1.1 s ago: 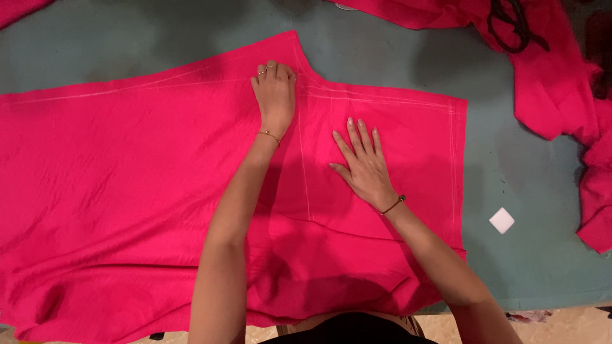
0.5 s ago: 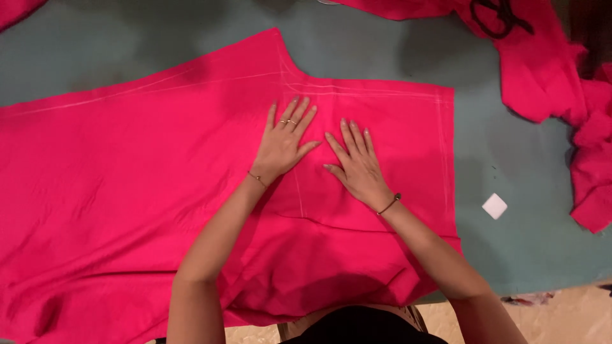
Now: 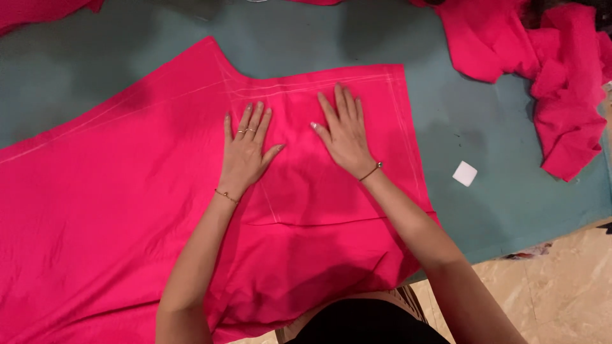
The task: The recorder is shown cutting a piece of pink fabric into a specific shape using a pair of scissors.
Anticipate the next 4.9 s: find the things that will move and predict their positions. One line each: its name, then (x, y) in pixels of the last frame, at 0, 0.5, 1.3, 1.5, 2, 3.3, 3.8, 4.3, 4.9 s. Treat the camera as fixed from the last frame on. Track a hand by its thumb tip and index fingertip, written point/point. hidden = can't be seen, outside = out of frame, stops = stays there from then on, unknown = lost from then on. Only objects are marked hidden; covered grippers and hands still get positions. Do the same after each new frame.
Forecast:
large pink fabric panel with chalk lines: (176, 205) (170, 208) (171, 207) (167, 213) (160, 220) (158, 228) stops
left hand: (282, 145)/(267, 108) (282, 146)/(274, 112) (280, 148)/(273, 113) (278, 149)/(269, 114) (266, 135)/(234, 101) (218, 113)/(202, 95) (185, 88)/(174, 87) (182, 89)/(177, 92) (189, 100)/(164, 86)
right hand: (313, 125)/(322, 93) (335, 113)/(346, 83) (331, 108)/(341, 76) (327, 107)/(338, 75) (282, 131)/(282, 94) (253, 132)/(256, 91) stops

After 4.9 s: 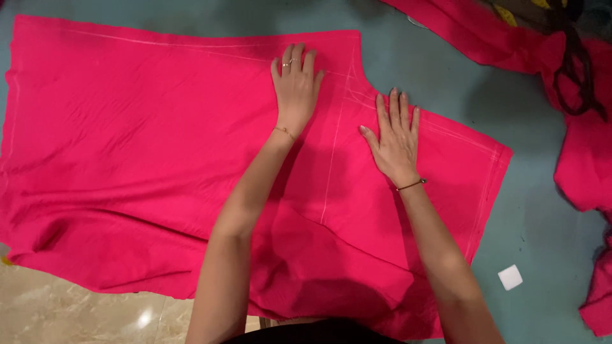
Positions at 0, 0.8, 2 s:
large pink fabric panel with chalk lines: (237, 163) (231, 161) (203, 155)
left hand: (321, 72)/(310, 51) (328, 130)/(314, 95) (241, 150)/(227, 139)
right hand: (361, 127)/(382, 95) (351, 120)/(368, 87) (287, 120)/(293, 102)

